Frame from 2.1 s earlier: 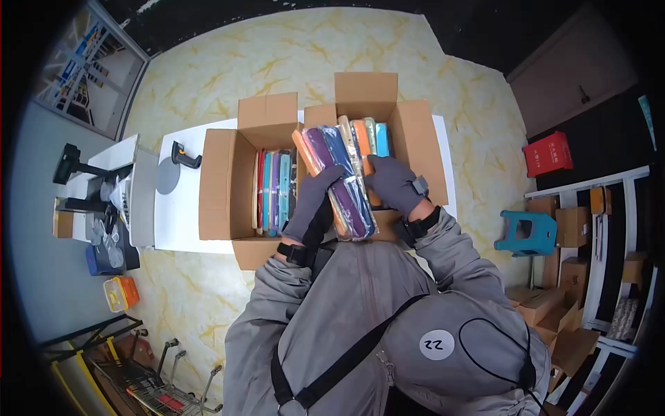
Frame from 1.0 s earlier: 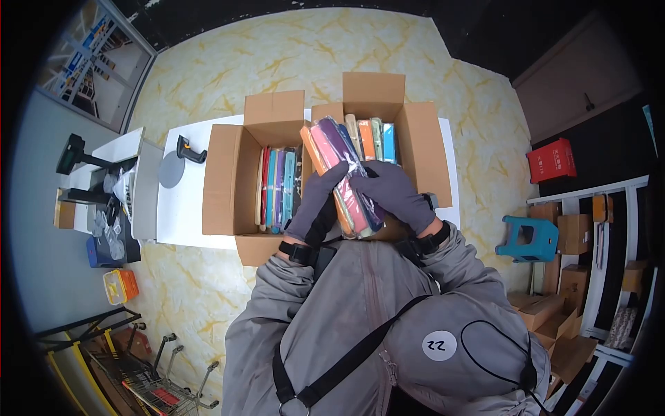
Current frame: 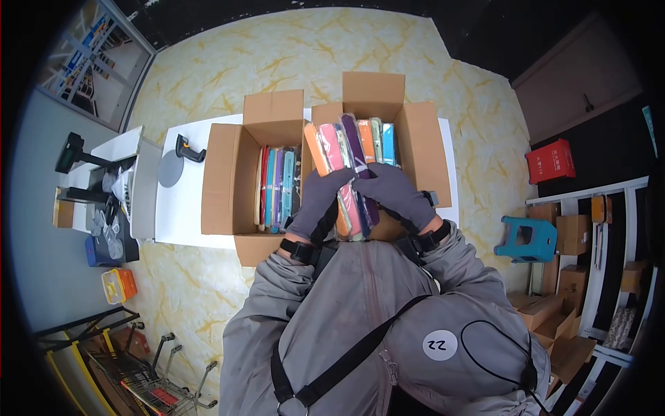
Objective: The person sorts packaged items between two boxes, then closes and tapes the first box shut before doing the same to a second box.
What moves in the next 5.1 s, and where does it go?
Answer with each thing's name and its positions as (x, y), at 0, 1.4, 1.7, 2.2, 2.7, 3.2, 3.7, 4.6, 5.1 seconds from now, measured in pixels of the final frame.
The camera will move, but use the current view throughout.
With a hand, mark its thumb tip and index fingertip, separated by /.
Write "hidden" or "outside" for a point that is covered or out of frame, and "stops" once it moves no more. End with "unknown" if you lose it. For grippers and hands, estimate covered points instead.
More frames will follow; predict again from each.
dark purple wrapped pack: (359, 171) (397, 147) (400, 155) (397, 166) (398, 166) (401, 162) (401, 162) hidden hidden
navy and pink wrapped packs: hidden (356, 180) (357, 180) (356, 179) (356, 180) (359, 179) (367, 168) (351, 175) (352, 175)
right hand: (357, 182)/(360, 179) (401, 151)/(409, 132) (401, 154)/(403, 142) (386, 172)/(390, 173) (383, 176)/(388, 175) (359, 186)/(364, 181) (370, 171)/(374, 167) (348, 181)/(355, 175) (352, 177)/(361, 168)

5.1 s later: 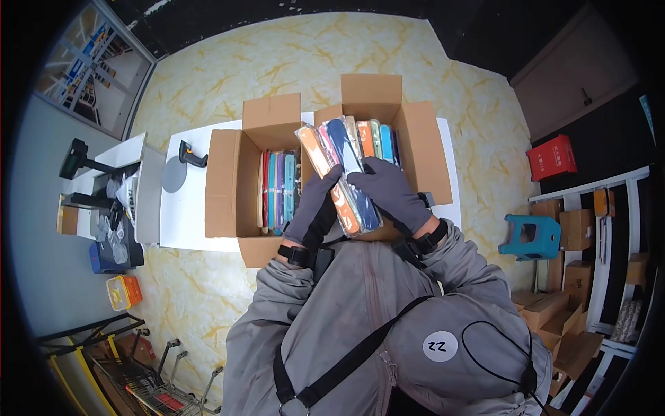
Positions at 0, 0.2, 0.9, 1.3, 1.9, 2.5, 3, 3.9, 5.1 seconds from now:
navy and pink wrapped packs: (351, 175) (353, 174) (364, 174) (387, 158) stops
orange wrapped pack: (329, 180) (332, 180) (332, 179) (328, 181) (329, 181) (329, 181) (333, 180) (345, 164) (379, 162)
left hand: (336, 165)/(342, 162) (337, 166)/(343, 162) (343, 169)/(347, 162) (339, 170)/(343, 163) (336, 169)/(343, 164) (337, 168)/(344, 165) (323, 162)/(337, 158) (340, 185)/(334, 165) (342, 168)/(345, 160)
right hand: (351, 176)/(360, 168) (347, 176)/(358, 167) (357, 172)/(359, 174) (379, 159)/(383, 159) (378, 158)/(386, 150) (361, 164)/(365, 153) (351, 187)/(353, 167) (346, 184)/(351, 163) (373, 170)/(376, 157)

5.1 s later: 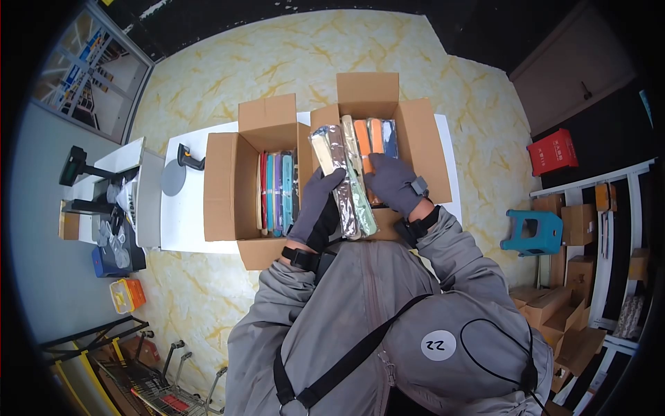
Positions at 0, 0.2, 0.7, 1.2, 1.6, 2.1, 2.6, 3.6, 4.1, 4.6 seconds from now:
brown and mint wrapped packs: (350, 181) (351, 181) (353, 180) (373, 162) (368, 158) (354, 164) stops
cream wrapped pack: (331, 180) (332, 180) (332, 182) (334, 185) (335, 185) (336, 185) (337, 185) (350, 184) (354, 181) (370, 161)
right hand: (371, 169)/(374, 156) (368, 167)/(371, 155) (351, 176)/(354, 169) (369, 157)/(374, 157) (367, 150)/(371, 146) (353, 175)/(355, 173) (346, 182)/(349, 164) (350, 178)/(355, 179) (354, 173)/(359, 174) (368, 147)/(373, 143)

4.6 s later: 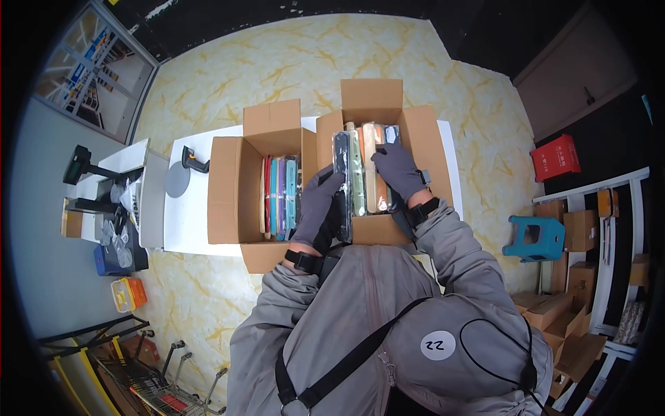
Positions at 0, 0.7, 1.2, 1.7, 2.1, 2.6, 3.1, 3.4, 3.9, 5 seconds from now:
stack of colorful wrapped packs: (342, 186) (353, 168) (388, 162) (386, 159) (386, 159) (386, 159) (386, 159) (386, 159) (386, 159) hidden
stack of teal, purple and cream packs: (281, 197) (281, 197) (281, 197) (281, 197) (280, 193) (275, 191) (262, 185) (255, 169) (343, 175) (345, 179)
teal wrapped pack: hidden hidden hidden hidden hidden hidden (271, 185) (266, 166) (356, 167) (364, 170)
lavender wrapped pack: hidden hidden hidden hidden hidden hidden (260, 183) (253, 177) (341, 179) (344, 180)
left hand: (338, 175)/(338, 165) (347, 167)/(345, 152) (304, 162)/(300, 154) (290, 182)/(270, 185) (296, 196)/(274, 189) (292, 193)/(272, 193) (269, 180)/(262, 182) (266, 159)/(269, 151) (351, 163)/(353, 159) (352, 170)/(351, 162)
right hand: (371, 153)/(376, 149) (352, 178)/(356, 172) (385, 160)/(390, 151) (371, 190)/(372, 171) (370, 192)/(372, 170) (371, 190)/(373, 171) (370, 190)/(372, 170) (367, 184)/(373, 161) (349, 183)/(353, 165) (360, 176)/(365, 171)

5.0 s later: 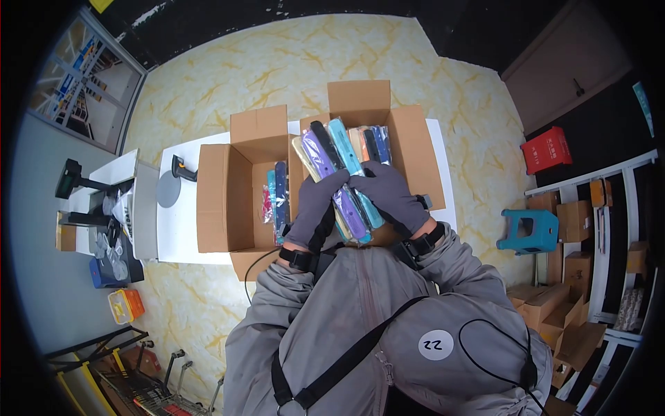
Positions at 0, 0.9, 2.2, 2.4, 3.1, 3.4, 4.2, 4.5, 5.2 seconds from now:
stack of teal, purple and cream packs: (335, 184) (328, 188) (334, 189) (328, 192) (332, 190) (332, 190) (325, 192) (310, 190) (322, 192)
teal wrapped pack: (354, 173) (385, 167) (345, 168) stops
lavender wrapped pack: (335, 184) (328, 187) (336, 184) (345, 177) (360, 172) (357, 176) (363, 172) (368, 163) (357, 165)
black wrapped packs: hidden hidden hidden hidden (344, 182) (344, 182) (338, 183) (322, 180) (335, 184)
left hand: (342, 173)/(340, 165) (338, 174)/(338, 170) (337, 170)/(341, 171) (338, 172)/(340, 169) (342, 179)/(341, 171) (347, 182)/(343, 173) (340, 180)/(338, 172) (314, 176)/(313, 169) (325, 178)/(326, 173)
right hand: (350, 179)/(355, 173) (378, 165)/(382, 161) (337, 195)/(342, 173) (343, 188)/(346, 177) (362, 172)/(356, 180) (361, 177)/(355, 184) (368, 170)/(358, 175) (368, 162)/(372, 157) (356, 188)/(358, 179)

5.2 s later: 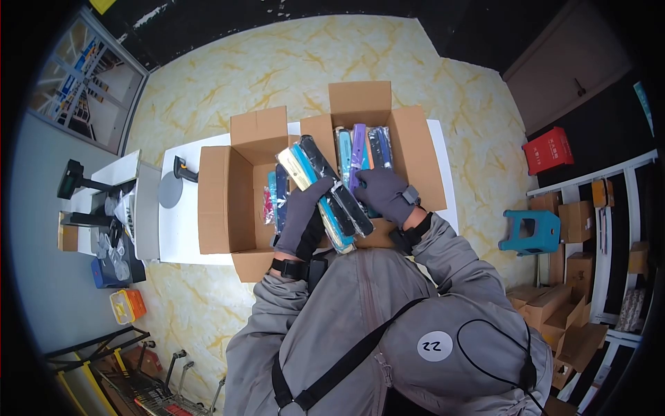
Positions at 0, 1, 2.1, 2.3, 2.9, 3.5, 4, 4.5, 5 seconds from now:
black wrapped packs: (336, 185) (343, 175) (353, 175) (355, 174) (362, 170) (379, 164) stops
left hand: (326, 179)/(327, 174) (336, 174)/(338, 168) (341, 173)/(338, 168) (335, 173)/(334, 170) (342, 177)/(340, 174) (342, 176)/(339, 172) (343, 177)/(339, 174) (342, 176)/(339, 173) (337, 171)/(339, 167)
right hand: (357, 189)/(359, 180) (347, 188)/(350, 186) (351, 182)/(355, 184) (354, 178)/(354, 181) (357, 175)/(355, 176) (376, 165)/(384, 154) (373, 182)/(380, 170) (375, 182)/(382, 182) (340, 190)/(345, 179)

